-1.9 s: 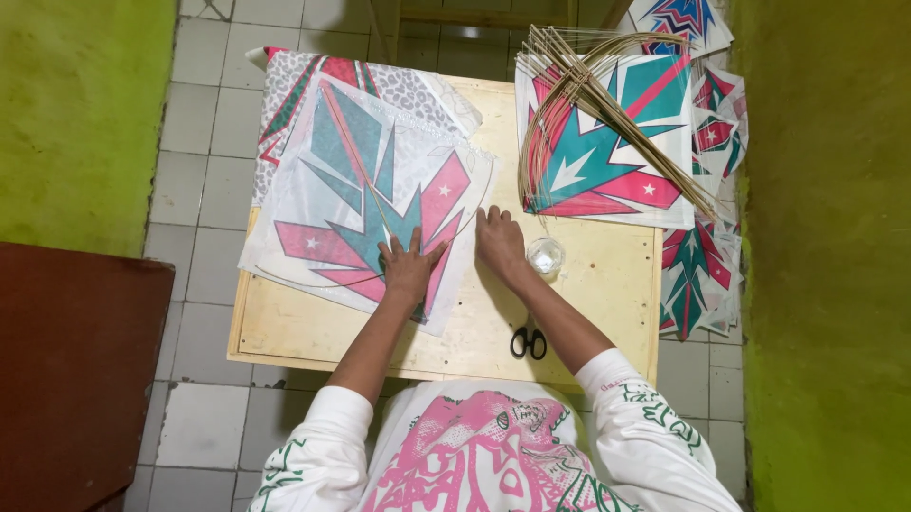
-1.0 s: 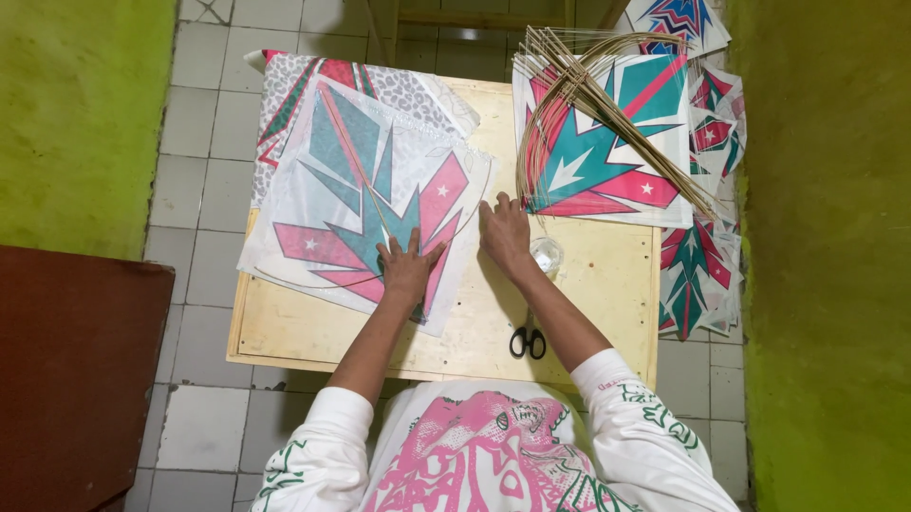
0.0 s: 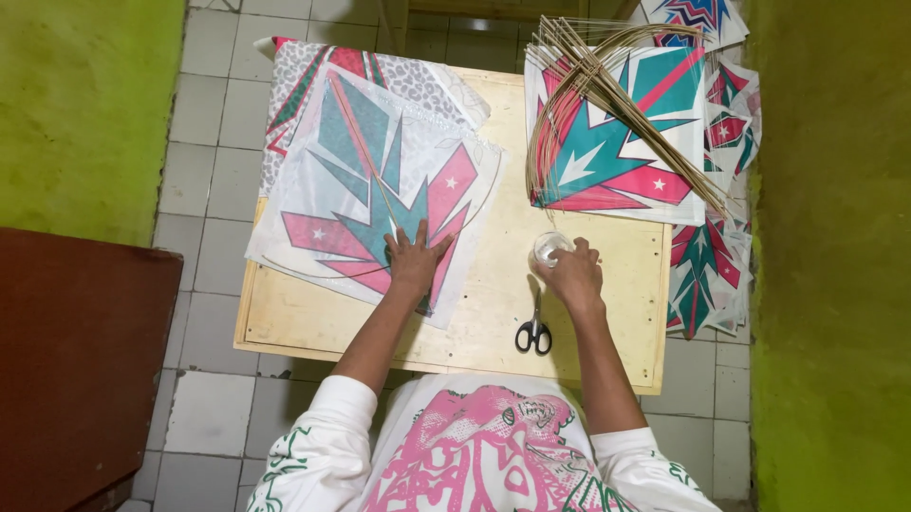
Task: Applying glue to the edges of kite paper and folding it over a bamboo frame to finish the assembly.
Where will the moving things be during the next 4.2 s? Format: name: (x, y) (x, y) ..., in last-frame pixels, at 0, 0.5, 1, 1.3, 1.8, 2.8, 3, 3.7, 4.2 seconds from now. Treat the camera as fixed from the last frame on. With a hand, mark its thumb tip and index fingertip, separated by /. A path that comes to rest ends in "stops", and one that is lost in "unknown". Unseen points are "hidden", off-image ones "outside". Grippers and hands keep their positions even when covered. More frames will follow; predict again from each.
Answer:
right hand: (534, 265)/(551, 259) (536, 259)/(552, 257) (499, 230)/(496, 199) (496, 226)/(491, 193) (495, 222)/(493, 192) (497, 219)/(495, 188) (490, 236)/(486, 207) (498, 218)/(502, 181) (499, 246)/(490, 213)

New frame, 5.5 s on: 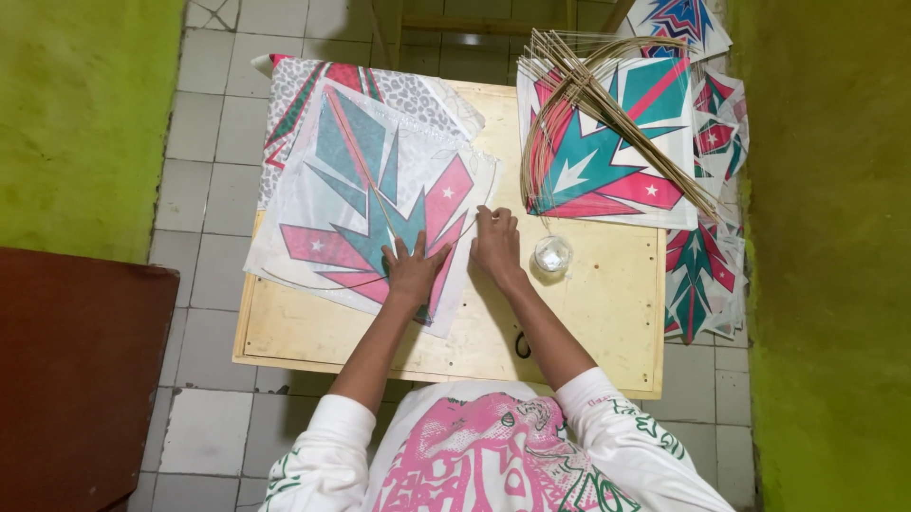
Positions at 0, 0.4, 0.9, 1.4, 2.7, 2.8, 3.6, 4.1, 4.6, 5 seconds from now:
left hand: (423, 279)/(450, 247) (423, 303)/(420, 281) (407, 346)/(395, 343) (367, 353)/(350, 349) (347, 326)/(339, 330) (346, 329)/(333, 333) (354, 334)/(354, 335) (349, 330)/(347, 330) (338, 320)/(335, 317) (328, 303)/(327, 301)
right hand: (482, 241)/(479, 212) (457, 243)/(455, 239) (450, 260)/(452, 255) (424, 282)/(427, 274) (424, 285)/(420, 280) (425, 285)/(422, 279) (434, 294)/(420, 277) (440, 300)/(428, 284) (438, 288)/(431, 274) (438, 288)/(427, 267)

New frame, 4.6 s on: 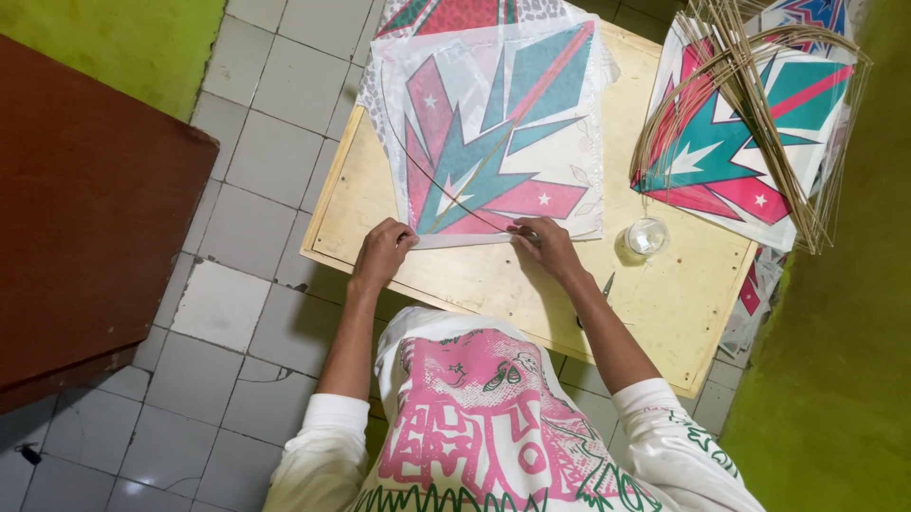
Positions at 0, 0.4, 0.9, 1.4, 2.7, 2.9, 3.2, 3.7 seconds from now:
left hand: (414, 242)/(412, 239) (408, 223)/(406, 220) (476, 296)/(472, 254) (466, 289)/(452, 245) (447, 255)/(439, 232) (461, 245)/(458, 229) (440, 237)/(437, 234) (488, 290)/(496, 265)
right hand: (515, 238)/(512, 222) (515, 238)/(513, 214) (513, 236)/(512, 209) (510, 233)/(506, 215) (544, 247)/(555, 218) (549, 243)/(552, 218) (533, 258)/(530, 230) (524, 256)/(524, 233)

